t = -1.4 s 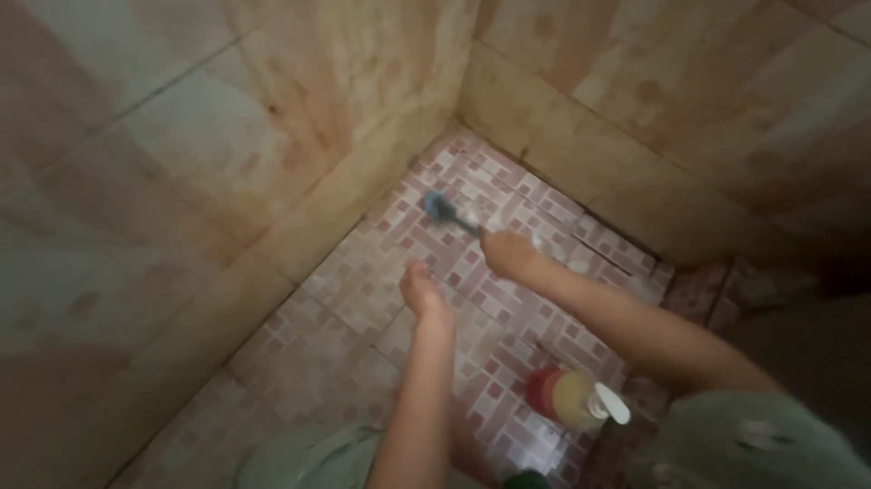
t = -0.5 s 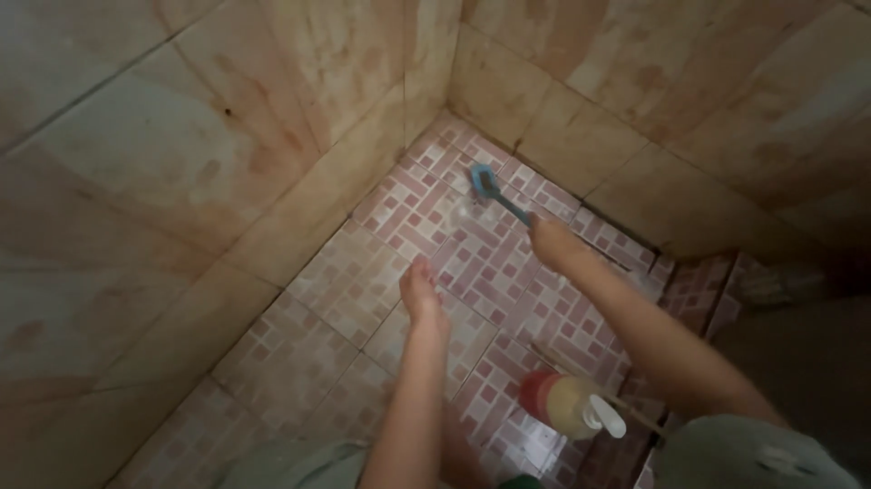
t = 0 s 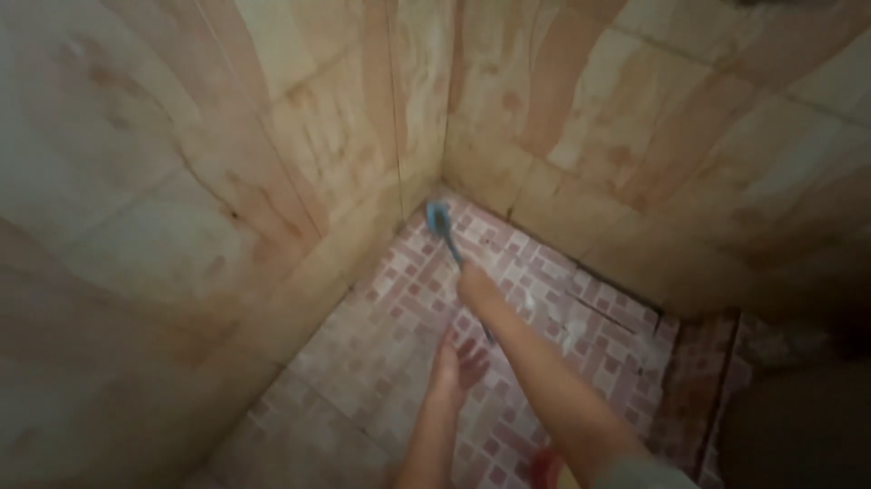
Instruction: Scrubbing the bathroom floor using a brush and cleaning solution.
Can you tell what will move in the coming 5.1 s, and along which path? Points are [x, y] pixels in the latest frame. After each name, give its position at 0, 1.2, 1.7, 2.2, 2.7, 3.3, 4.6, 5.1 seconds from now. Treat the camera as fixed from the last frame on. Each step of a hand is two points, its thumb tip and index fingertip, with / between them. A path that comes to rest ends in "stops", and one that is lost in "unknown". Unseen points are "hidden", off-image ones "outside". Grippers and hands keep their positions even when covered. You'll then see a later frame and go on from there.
blue long-handled scrub brush: [455, 253] [513, 282] [491, 260] [466, 241] [481, 292] [482, 326] [440, 291] [437, 261]
left hand: [450, 328]/[462, 333] [490, 318]/[496, 317] [482, 324]/[483, 326] [481, 327]/[480, 326] [474, 331]/[478, 336] [474, 332]/[477, 336] [444, 340]/[454, 339] [440, 336]/[456, 335]
right hand: [467, 275]/[463, 266] [527, 314]/[530, 299] [508, 289]/[505, 281] [475, 264]/[474, 254] [495, 317]/[497, 310] [502, 372]/[503, 341] [450, 325]/[454, 302] [431, 284]/[441, 271]

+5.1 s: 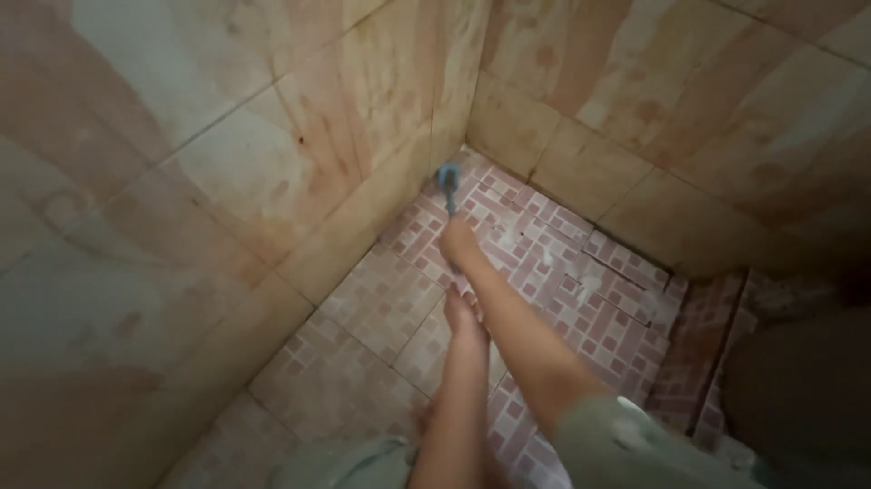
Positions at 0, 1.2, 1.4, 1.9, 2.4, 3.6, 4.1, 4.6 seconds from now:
blue long-handled scrub brush: [452, 211] [454, 235] [449, 233] [446, 244] [470, 218] [499, 228] [498, 223] [500, 236]
left hand: [453, 283]/[468, 283] [441, 276]/[455, 273] [444, 277]/[459, 274] [444, 274]/[459, 273] [457, 272]/[460, 273] [492, 279]/[506, 275] [492, 278]/[497, 274] [488, 259]/[500, 258]
right hand: [445, 233]/[455, 221] [455, 258]/[460, 241] [454, 258]/[456, 245] [453, 272]/[458, 250] [477, 240]/[477, 227] [511, 248]/[509, 234] [515, 246]/[513, 235] [500, 270]/[506, 253]

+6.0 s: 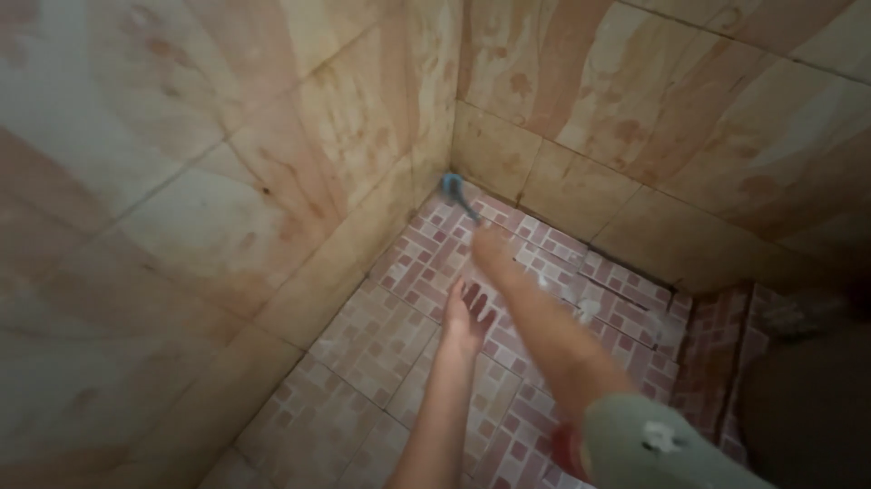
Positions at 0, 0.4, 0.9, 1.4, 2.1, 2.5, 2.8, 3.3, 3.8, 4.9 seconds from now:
blue long-handled scrub brush: [472, 216] [543, 274] [500, 253] [487, 218] [536, 281] [520, 255] [515, 315] [511, 284] [516, 264] [574, 309]
left hand: [460, 280]/[468, 280] [484, 293]/[497, 297] [482, 291]/[492, 291] [480, 286]/[483, 283] [475, 289]/[479, 285] [479, 292]/[483, 289] [475, 292]/[483, 290] [471, 301]/[477, 297] [463, 317]/[469, 314] [472, 312]/[477, 308]
right hand: [479, 236]/[481, 227] [557, 300]/[558, 279] [510, 278]/[508, 261] [501, 238]/[495, 224] [544, 303]/[545, 289] [528, 286]/[532, 255] [536, 353]/[529, 321] [526, 311]/[521, 290] [527, 290]/[527, 277] [591, 338]/[585, 315]

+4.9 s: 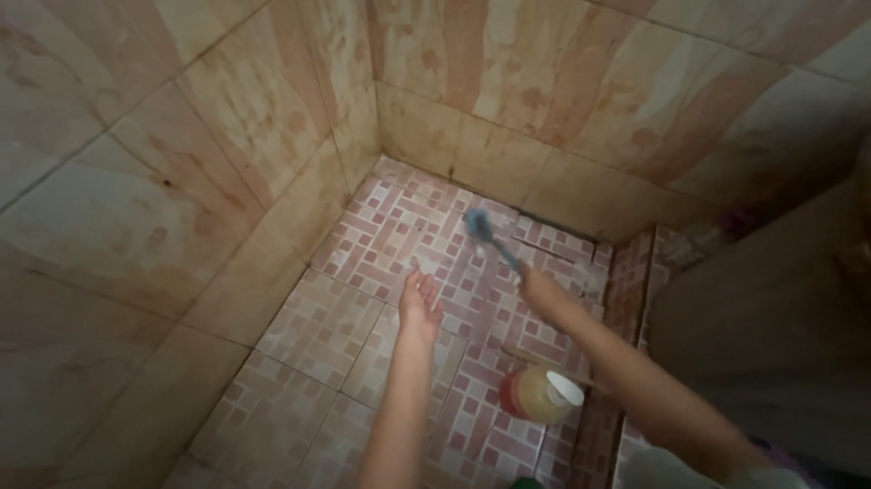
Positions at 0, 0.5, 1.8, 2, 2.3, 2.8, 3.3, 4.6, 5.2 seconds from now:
blue long-handled scrub brush: [509, 258] [522, 252] [498, 211] [539, 239] [552, 255] [516, 232] [443, 192] [415, 147] [392, 210]
left hand: [416, 273]/[421, 270] [421, 268]/[423, 266] [431, 267]/[437, 267] [429, 266]/[434, 266] [431, 271]/[437, 271] [425, 269]/[428, 268] [435, 263]/[439, 261] [406, 253]/[412, 252] [383, 254]/[393, 250]
right hand: [525, 282]/[520, 263] [534, 277]/[534, 260] [514, 232]/[509, 210] [558, 261]/[558, 245] [565, 285]/[567, 266] [539, 258]/[535, 241] [463, 221]/[449, 195] [448, 175]/[422, 148] [398, 220]/[393, 202]

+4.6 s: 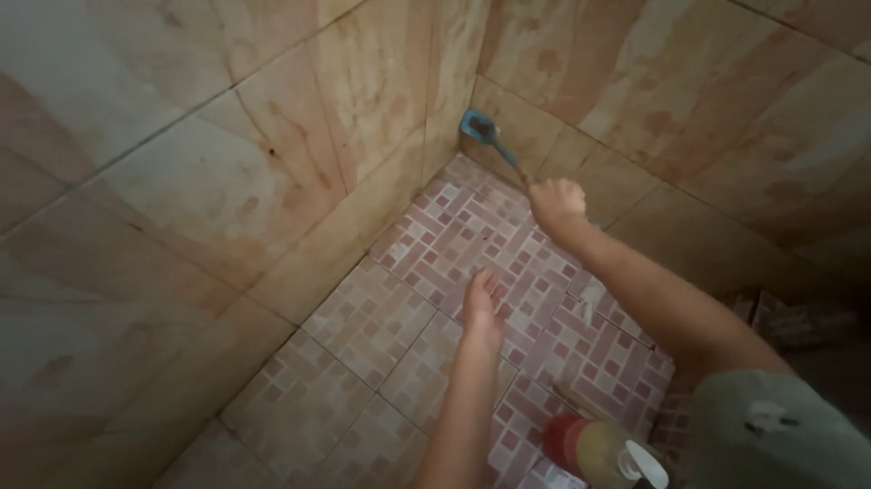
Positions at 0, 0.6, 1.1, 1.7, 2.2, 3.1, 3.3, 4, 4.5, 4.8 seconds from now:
blue long-handled scrub brush: [513, 162] [471, 221] [459, 201] [453, 214] [448, 193] [426, 266] [441, 240] [419, 192] [398, 264] [411, 254]
left hand: [482, 271]/[486, 270] [458, 267]/[466, 263] [419, 271]/[429, 275] [400, 286]/[410, 286] [389, 281]/[395, 279] [388, 286]/[396, 285] [380, 290]/[390, 289] [356, 259]/[365, 263] [393, 268]/[378, 268] [387, 264]/[387, 265]
right hand: [543, 198]/[520, 164] [475, 233]/[473, 213] [459, 203]/[452, 221] [451, 218]/[451, 230] [447, 193]/[438, 209] [427, 278]/[421, 282] [449, 238]/[447, 254] [409, 194]/[398, 209] [398, 272]/[375, 283] [410, 258]/[403, 280]

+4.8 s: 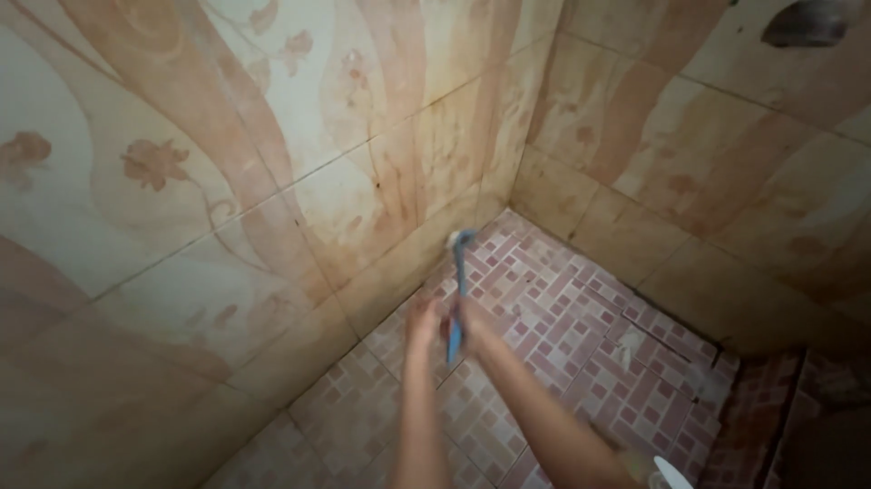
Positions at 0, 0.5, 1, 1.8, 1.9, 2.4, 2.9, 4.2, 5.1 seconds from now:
blue long-handled scrub brush: [461, 285] [468, 269] [455, 290] [491, 283] [496, 273] [478, 319] [515, 389] [529, 404] [575, 321]
left hand: [439, 295]/[439, 298] [441, 301]/[444, 304] [441, 307]/[425, 310] [452, 313]/[439, 315] [455, 313]/[439, 315] [458, 322]/[443, 322] [469, 321]/[452, 322] [505, 333]/[488, 329] [521, 352]/[497, 343]
right hand: [460, 289]/[454, 308] [460, 273]/[455, 288] [442, 294]/[427, 305] [486, 285]/[492, 284] [492, 276]/[495, 271] [490, 326]/[493, 329] [541, 435]/[533, 395] [560, 452]/[552, 410] [582, 331]/[585, 327]

